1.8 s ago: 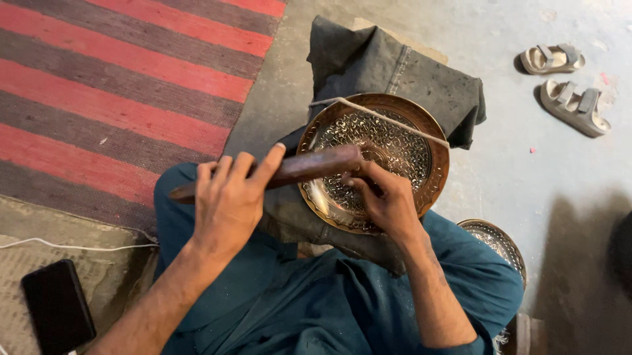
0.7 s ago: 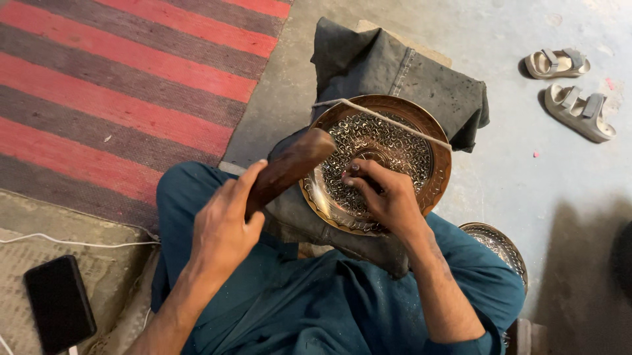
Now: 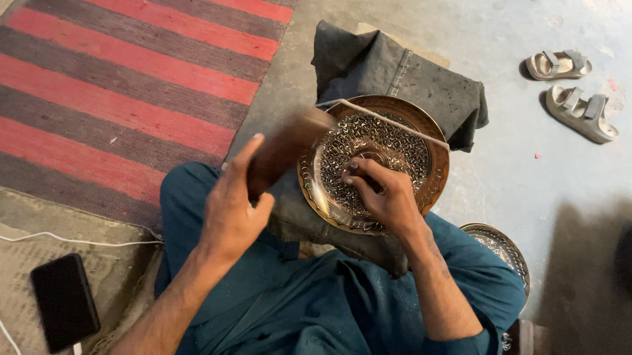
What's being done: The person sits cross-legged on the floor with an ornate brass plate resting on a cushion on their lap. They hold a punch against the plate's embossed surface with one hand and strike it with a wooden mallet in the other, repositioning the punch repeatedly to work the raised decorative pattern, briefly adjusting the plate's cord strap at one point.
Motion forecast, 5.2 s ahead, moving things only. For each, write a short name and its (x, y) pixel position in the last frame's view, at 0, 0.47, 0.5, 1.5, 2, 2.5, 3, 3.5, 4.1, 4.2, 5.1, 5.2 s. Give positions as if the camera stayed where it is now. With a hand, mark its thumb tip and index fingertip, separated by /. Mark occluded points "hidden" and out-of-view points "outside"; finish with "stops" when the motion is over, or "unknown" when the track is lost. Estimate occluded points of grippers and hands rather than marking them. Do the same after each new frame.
wooden mallet: (271, 166) (274, 169) (271, 168) (277, 182) (281, 177) (278, 184) (275, 174) (279, 186) (278, 175) (277, 184) (273, 183) (280, 190)
left hand: (268, 196)/(268, 143) (265, 194)/(273, 147) (266, 195)/(270, 146) (268, 197)/(277, 154) (271, 199)/(275, 154) (269, 199)/(276, 157) (274, 201)/(276, 155) (273, 200)/(272, 157) (272, 200)/(268, 155) (271, 201)/(275, 158) (279, 211)/(267, 159) (274, 208)/(277, 160)

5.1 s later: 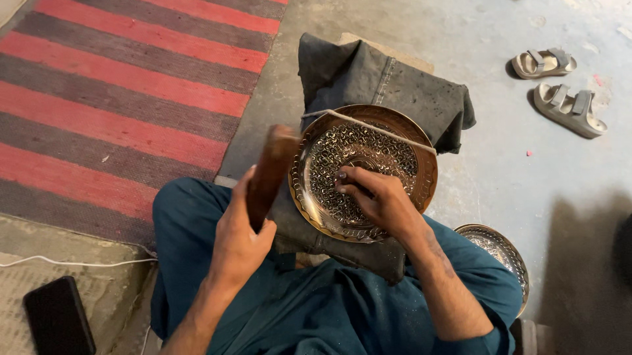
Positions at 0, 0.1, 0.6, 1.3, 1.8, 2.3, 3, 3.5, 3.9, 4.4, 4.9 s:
wooden mallet: (262, 192) (270, 199) (265, 186) (263, 192) (244, 228) (249, 228) (270, 182) (275, 175) (275, 173) (275, 166) (277, 168)
metal punch with red tip: (342, 177) (342, 177) (342, 177) (366, 165) (359, 170) (355, 178) (356, 179) (354, 188) (353, 186) (353, 181) (357, 177)
left hand: (269, 220)/(254, 168) (265, 218)/(265, 168) (263, 208)/(264, 163) (255, 220)/(253, 173) (253, 251)/(238, 215) (258, 251)/(244, 217) (253, 203)/(271, 154) (265, 185)/(294, 138) (267, 181)/(291, 137) (260, 176)/(290, 137) (262, 190)/(283, 139)
right hand: (345, 189)/(341, 171) (344, 189)/(340, 173) (344, 188)/(340, 170) (372, 167)/(369, 154) (358, 183)/(358, 168) (353, 186)/(354, 173) (354, 188)/(356, 173) (355, 190)/(355, 176) (354, 190)/(355, 175) (353, 189)/(354, 172) (354, 186)/(359, 171)

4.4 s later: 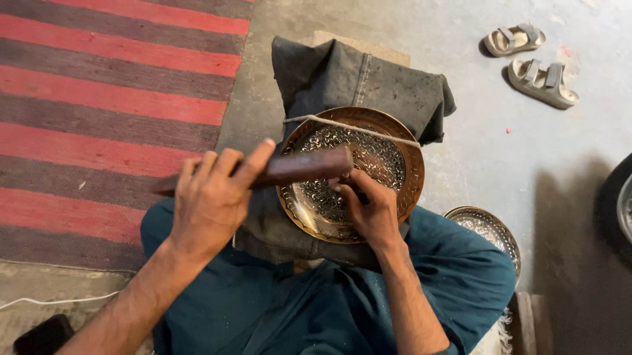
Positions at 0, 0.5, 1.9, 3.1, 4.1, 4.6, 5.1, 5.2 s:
left hand: (243, 185)/(269, 142) (247, 199)/(262, 144) (250, 178)/(267, 133) (247, 191)/(265, 137) (241, 175)/(266, 138) (246, 178)/(266, 140) stops

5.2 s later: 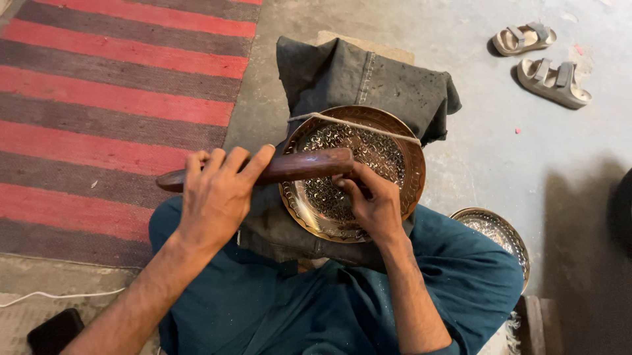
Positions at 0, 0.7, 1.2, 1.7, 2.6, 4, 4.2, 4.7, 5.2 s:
wooden mallet: (258, 171) (263, 183) (261, 186) (270, 190) (269, 193) (274, 197) (274, 198) (275, 192) (276, 198)
metal punch with red tip: (342, 177) (345, 170) (342, 173) (342, 177) hidden hidden hidden (343, 178) (404, 159)
left hand: (249, 178)/(270, 142) (260, 214)/(252, 167) (250, 214)/(249, 161) (260, 208)/(269, 158) (263, 208)/(270, 161) (266, 210)/(271, 168) stops
right hand: (343, 181)/(341, 163) (344, 182)/(343, 167) (343, 185)/(340, 169) stops

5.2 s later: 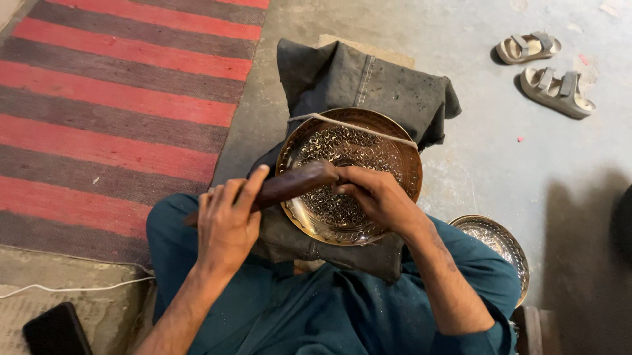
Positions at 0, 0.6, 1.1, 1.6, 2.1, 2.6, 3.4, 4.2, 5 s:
wooden mallet: (263, 195) (226, 302) (299, 285) stops
metal punch with red tip: (396, 160) (478, 135) (426, 150) hidden hidden hidden hidden hidden hidden
beige cord strap: (354, 126) (354, 126) (353, 126) (356, 132) (365, 134) (365, 150) (358, 159) (365, 138) (374, 155)
left hand: (257, 209)/(262, 166) (227, 319)/(233, 290) (246, 259)/(248, 239) (282, 190)/(278, 176) (309, 130)/(306, 122) (312, 102)/(302, 124) (304, 113)/(302, 123) (337, 118)/(322, 125) (331, 118)/(324, 121)
right hand: (341, 190)/(332, 173) (476, 138)/(482, 127) (425, 155)/(417, 149) (424, 154)/(414, 153) (434, 148)/(423, 156) (437, 152)/(430, 170) (423, 156)/(422, 177) (456, 74)/(458, 89) (372, 40)/(386, 50)

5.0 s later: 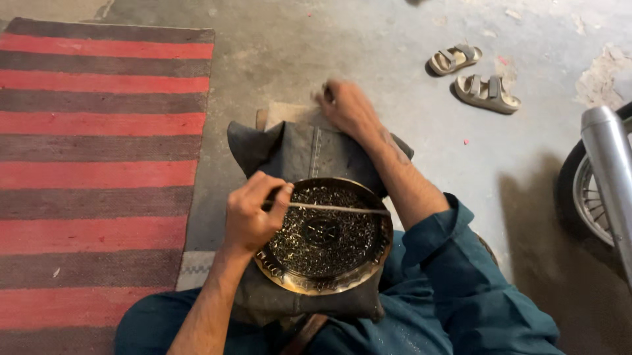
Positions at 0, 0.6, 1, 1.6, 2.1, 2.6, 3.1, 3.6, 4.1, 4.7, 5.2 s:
wooden mallet: (300, 340) (300, 340) (300, 340) outside outside (180, 328) (178, 328) (168, 321) (179, 316) (184, 320) (189, 313)
metal punch with red tip: hidden (379, 213) (346, 280) (287, 251) (286, 254) (284, 252) (282, 258) (282, 251) stops
beige cord strap: (334, 208) (318, 211) stops
left hand: (287, 183)/(281, 186) (256, 187)/(261, 189) outside/(275, 346) outside (215, 354)/(192, 310) (211, 316)/(195, 264) (211, 306)/(205, 258) (198, 294)/(196, 255) (209, 297)/(197, 257) (205, 296)/(201, 260) (211, 296)/(198, 259)
right hand: (313, 93)/(328, 98) (371, 230)/(378, 225) (345, 263)/(337, 253) (291, 262)/(284, 245) (286, 265)/(279, 254) (286, 263)/(278, 251) (289, 262)/(281, 250) (287, 260)/(279, 248) (287, 261)/(278, 248) stops

